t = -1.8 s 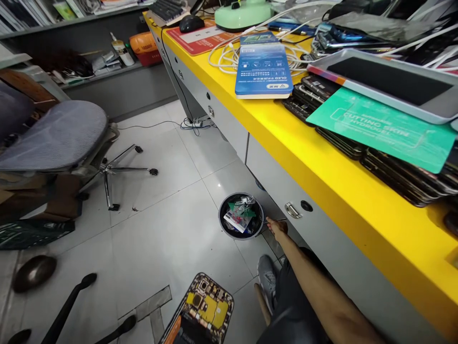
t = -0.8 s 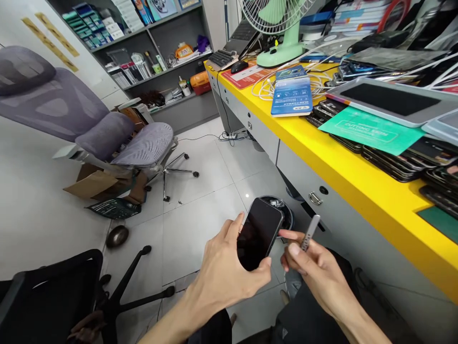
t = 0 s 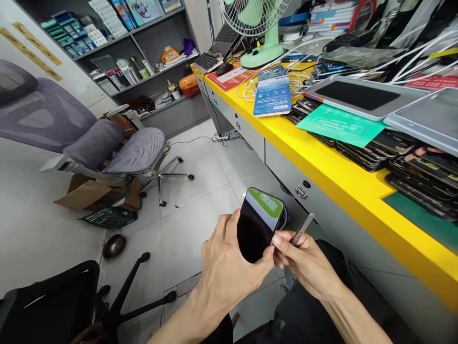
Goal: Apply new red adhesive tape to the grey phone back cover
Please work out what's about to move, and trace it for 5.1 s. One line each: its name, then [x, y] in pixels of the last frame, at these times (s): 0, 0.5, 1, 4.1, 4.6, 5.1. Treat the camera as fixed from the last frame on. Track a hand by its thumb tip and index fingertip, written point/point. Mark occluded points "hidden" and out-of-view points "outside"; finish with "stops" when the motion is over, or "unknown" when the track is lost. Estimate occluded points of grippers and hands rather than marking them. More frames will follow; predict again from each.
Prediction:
backless smartphone with exposed battery: [256, 231] [257, 232] [255, 235] [256, 293] stops
metal tweezers: [301, 232] [302, 232] [302, 235] [406, 224] [419, 229] [425, 229]
left hand: [265, 244]/[243, 211] [264, 243]/[237, 211] [263, 246]/[236, 215] [260, 260]/[273, 254] [265, 250]/[290, 250] [270, 251]/[298, 255]
right hand: [272, 236]/[288, 261] [272, 238]/[284, 261] [273, 242]/[283, 265] [317, 230]/[310, 227] [326, 234]/[318, 231] [328, 236]/[323, 232]

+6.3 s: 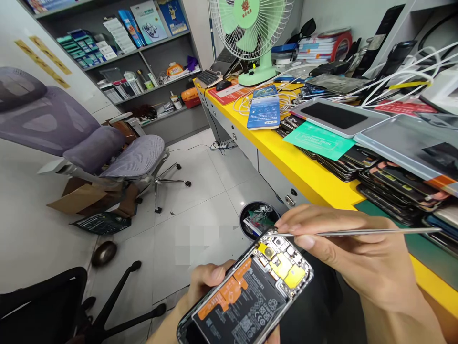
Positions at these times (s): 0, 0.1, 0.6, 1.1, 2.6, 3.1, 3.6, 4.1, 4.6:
backless smartphone with exposed battery: [246, 293] [248, 294] [251, 299] [254, 298] [261, 300] [262, 296] [262, 296] [268, 297] [272, 298]
metal tweezers: [358, 232] [358, 231] [352, 228] [338, 235] [329, 247] [322, 246] [322, 246] [313, 265] [307, 268]
left hand: [256, 254]/[283, 264] [249, 250]/[289, 276] [223, 252]/[310, 327] [234, 252]/outside [215, 246]/outside [216, 244]/outside [215, 248]/outside [232, 252]/[293, 336] [233, 247]/[295, 328]
right hand: [297, 242]/[295, 237] [296, 242]/[295, 238] [293, 245]/[288, 241] [290, 247]/[281, 242] [276, 260]/[265, 260] [272, 258]/[260, 258] [272, 260]/[260, 259] [260, 274]/[244, 277] [255, 276]/[240, 276]

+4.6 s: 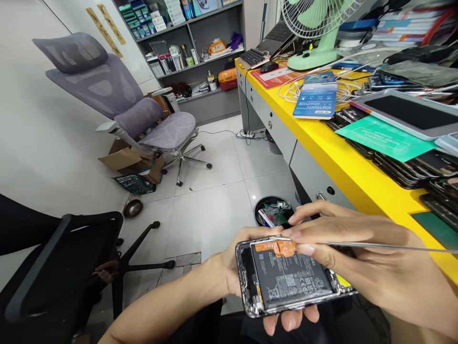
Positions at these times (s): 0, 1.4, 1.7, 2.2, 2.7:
backless smartphone with exposed battery: [295, 274] [301, 268] [297, 268] [280, 235] [279, 229]
metal tweezers: [366, 246] [332, 235] [340, 245] [341, 262] [343, 273]
left hand: [261, 224]/[315, 304] [276, 223]/[330, 275] [282, 218]/[327, 269] [277, 207]/[306, 230] [272, 204]/[289, 217]
right hand: [298, 244]/[285, 239] [284, 240]/[274, 236] [287, 243]/[273, 237] [285, 253]/[271, 255] [286, 268]/[275, 273]

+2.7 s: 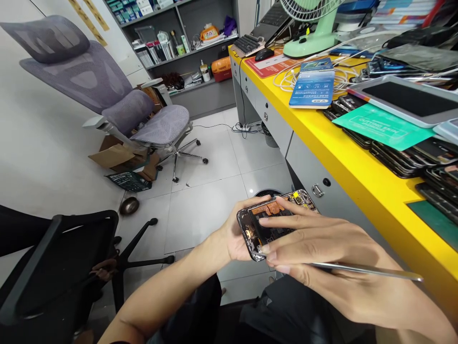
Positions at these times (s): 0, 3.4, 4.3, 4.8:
backless smartphone with exposed battery: [276, 223] [256, 190] [245, 183] [248, 200]
left hand: [267, 198]/[285, 211] [252, 193]/[260, 179] [239, 181]/[248, 173] [240, 190]/[256, 192]

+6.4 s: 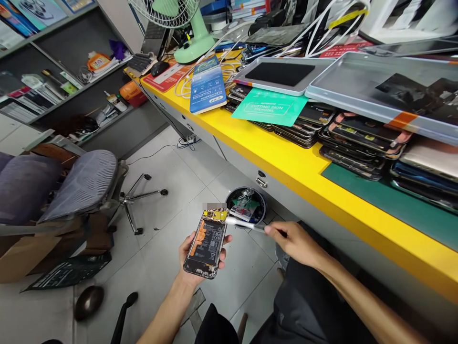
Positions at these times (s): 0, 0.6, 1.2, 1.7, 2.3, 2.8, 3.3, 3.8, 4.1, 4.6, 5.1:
backless smartphone with exposed battery: [206, 244] [208, 248] [208, 249] [210, 252] [212, 256] [226, 264] [222, 257] [213, 253] [212, 255] [211, 253] [209, 252]
white and black toothbrush: [255, 226] [259, 226] [262, 229] [261, 231] [256, 220] [224, 247] [228, 241] [243, 226] [234, 235] [246, 221] [250, 218]
left hand: [199, 231]/[222, 228] [201, 235]/[221, 236] [205, 236]/[220, 245] unknown
right hand: [264, 228]/[273, 239] [265, 228]/[272, 237] [267, 231]/[280, 244] [271, 232]/[278, 247] [265, 226]/[272, 239] [237, 244]/[244, 249] [241, 238]/[248, 243] [245, 227]/[256, 234] [242, 230]/[251, 237] [250, 225]/[256, 231] [254, 226]/[258, 229]

